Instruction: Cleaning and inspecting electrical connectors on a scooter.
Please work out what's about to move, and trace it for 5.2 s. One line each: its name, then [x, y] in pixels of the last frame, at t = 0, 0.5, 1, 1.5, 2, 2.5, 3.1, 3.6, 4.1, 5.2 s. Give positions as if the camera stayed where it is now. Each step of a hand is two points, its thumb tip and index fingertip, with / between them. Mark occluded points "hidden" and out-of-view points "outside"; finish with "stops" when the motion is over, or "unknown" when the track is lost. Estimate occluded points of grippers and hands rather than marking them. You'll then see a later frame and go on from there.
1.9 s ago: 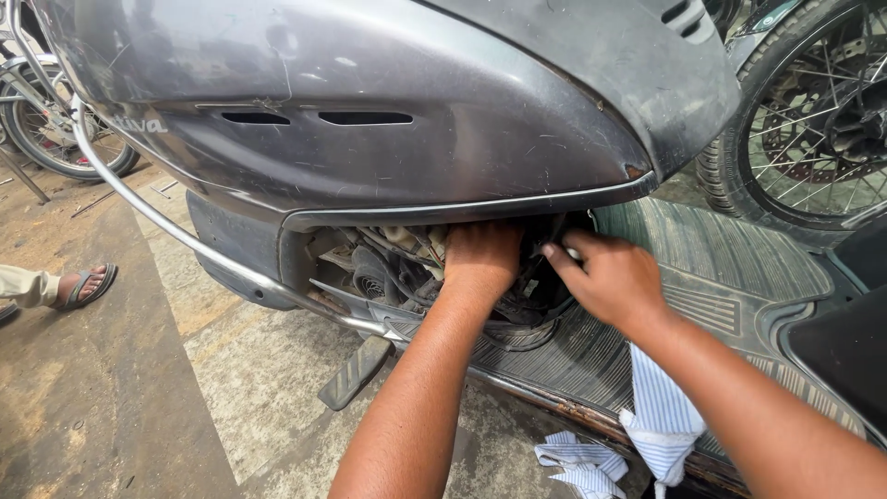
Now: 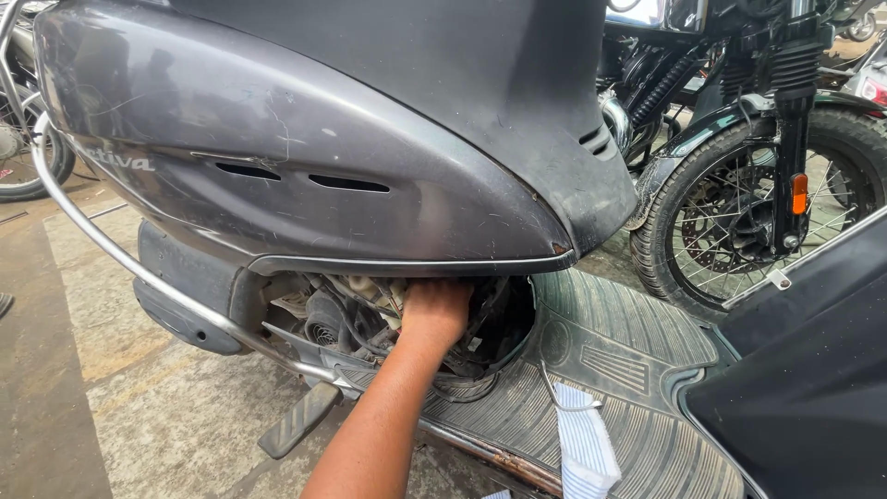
bent steel spanner: [564, 402] [564, 402] [564, 402] [564, 402] [557, 376] [562, 377] [595, 366] [588, 371] [572, 379] hidden
long blue-striped cloth strip: [585, 444] [585, 444] [585, 444] [585, 444] [585, 444] [585, 444] [585, 444] [585, 444] [585, 444] [530, 437]
right hand: [812, 210]/[808, 183] [824, 241]/[818, 218] [746, 186]/[744, 165] [599, 345]/[606, 332] [554, 390]/[568, 387] [557, 389]/[568, 382] [591, 377]/[600, 370] [581, 384]/[594, 373] [566, 391]/[577, 382] [478, 321]/[489, 313]

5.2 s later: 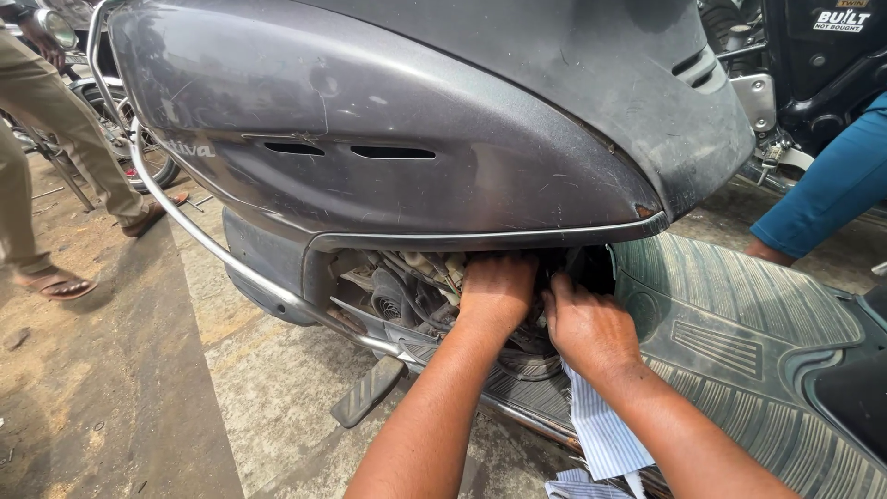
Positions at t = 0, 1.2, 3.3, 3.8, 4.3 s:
long blue-striped cloth strip: [604, 430] [630, 394] [693, 424] stops

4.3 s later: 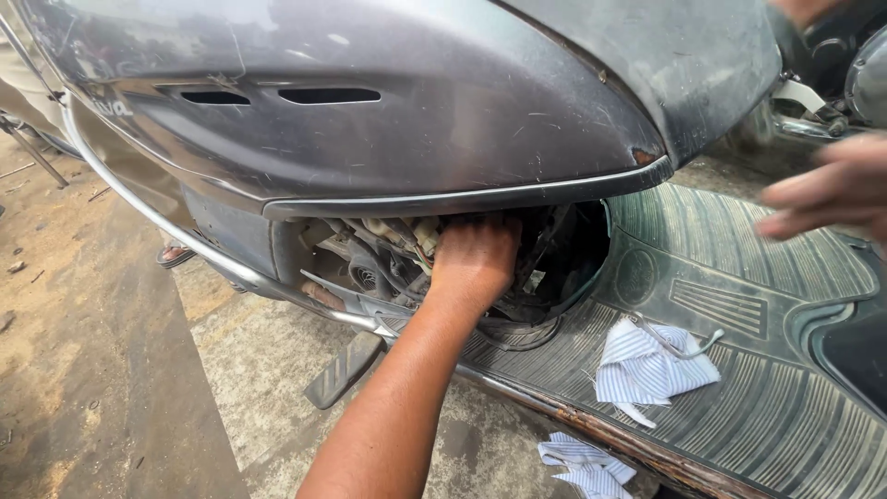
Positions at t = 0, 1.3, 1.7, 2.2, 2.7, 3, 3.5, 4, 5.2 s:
bent steel spanner: [678, 351] [678, 351] [707, 370] [685, 335] [566, 294] [531, 261] [550, 288] [570, 315] [650, 358]
left hand: [502, 243]/[504, 237] [499, 246]/[502, 239] [495, 249]/[498, 239] [494, 247]/[497, 239] [498, 246]/[498, 242] [500, 245]/[498, 240] [504, 248]/[499, 239] [493, 271]/[500, 227] [390, 231]/[404, 253]
right hand: [756, 259]/[755, 232] [737, 371]/[743, 364] [710, 390]/[719, 384] [685, 349]/[694, 330] [567, 315]/[574, 301] [534, 265]/[545, 251] [528, 263]/[537, 253] [603, 304]/[590, 309] [625, 353]/[628, 351]

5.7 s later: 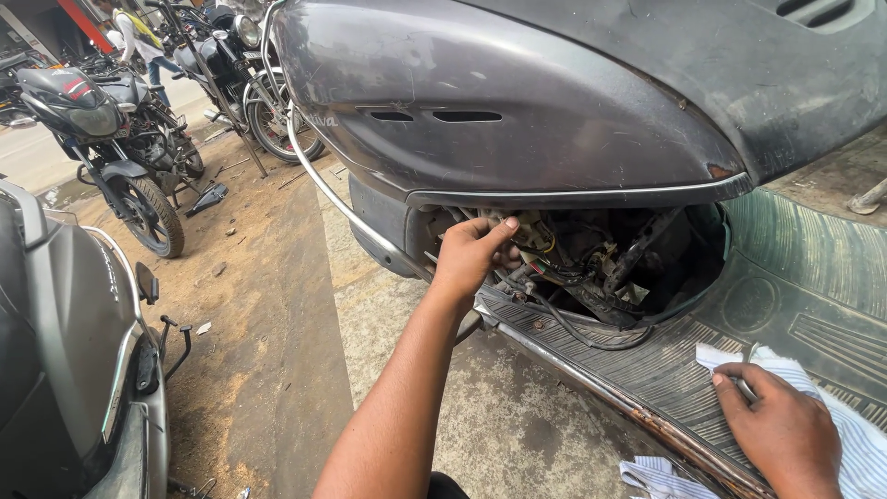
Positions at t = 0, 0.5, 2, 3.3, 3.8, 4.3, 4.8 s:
long blue-striped cloth strip: [818, 399] [821, 410] [591, 326] [616, 331] [608, 326] [623, 336] [632, 341]
left hand: [515, 220]/[516, 237] [538, 249]/[541, 233] [520, 243]/[535, 224] [531, 253]/[538, 215] [519, 253]/[536, 235] [516, 253]/[540, 229] [529, 258]/[532, 238]
right hand: [720, 385]/[726, 386] [728, 387]/[748, 365] [557, 257]/[576, 246] [555, 253]/[567, 242] [554, 259]/[569, 247] [554, 258]/[565, 248] [566, 253]/[558, 207]

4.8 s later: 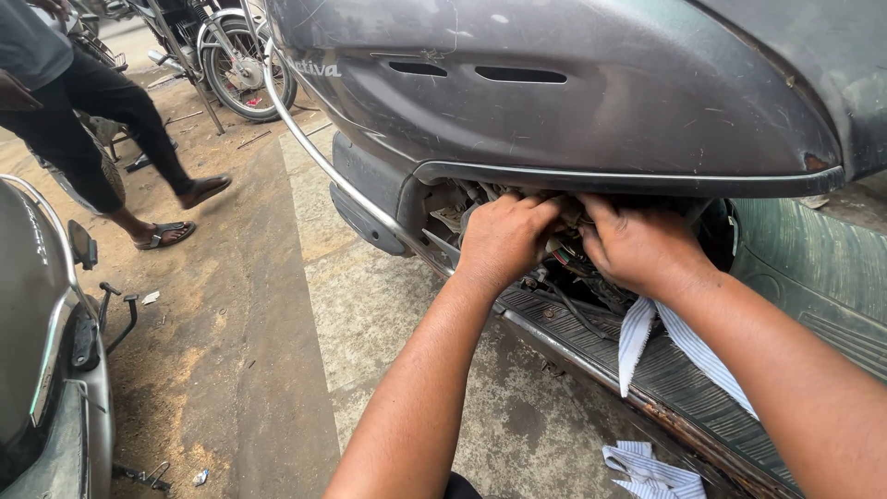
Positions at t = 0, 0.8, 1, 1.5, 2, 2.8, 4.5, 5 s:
long blue-striped cloth strip: [679, 333] [675, 334] [676, 336] [676, 341] [713, 354] [792, 381] stops
white multi-pin wire connector: hidden hidden hidden hidden hidden [650, 269] [672, 300] [658, 307]
left hand: [544, 236]/[549, 215] [534, 234]/[554, 213] [536, 234]/[561, 204] [543, 237]/[558, 202] [541, 240]/[553, 203] [539, 235]/[543, 204] [676, 358]/[676, 339] unknown
right hand: [587, 232]/[581, 183] [579, 229]/[591, 209] [576, 232]/[588, 208] [579, 230]/[591, 209] [576, 234]/[594, 227] [651, 289]/[641, 258] [659, 316]/[638, 292] [642, 325]/[631, 298]

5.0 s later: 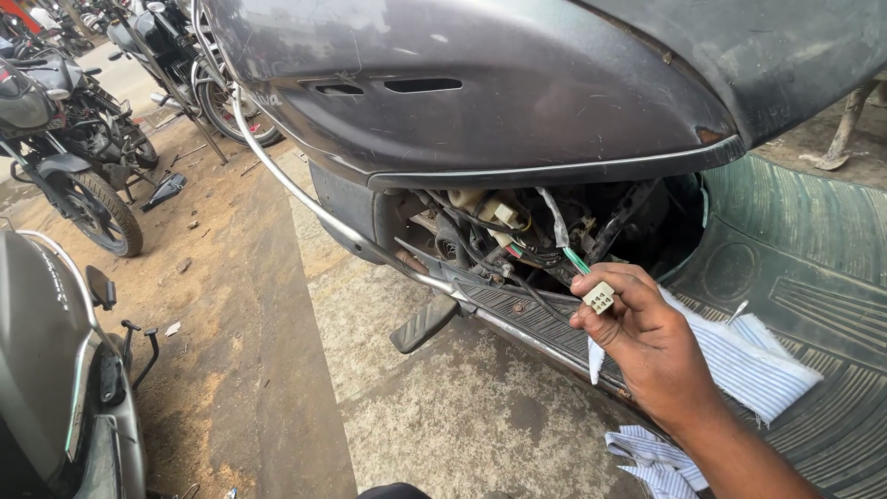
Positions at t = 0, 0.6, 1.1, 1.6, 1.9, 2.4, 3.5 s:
bent steel spanner: [737, 313] [737, 313] [737, 313] [737, 313] [737, 313] [737, 313] [823, 242]
white multi-pin wire connector: [599, 297] [599, 296] [596, 290] [590, 290] [591, 293] [594, 295] [556, 300]
right hand: [585, 317]/[573, 291] [586, 315]/[572, 290] [588, 306]/[564, 284] [582, 309]/[560, 289] [580, 310]/[563, 288] [580, 313]/[566, 292] [853, 271]/[850, 261]

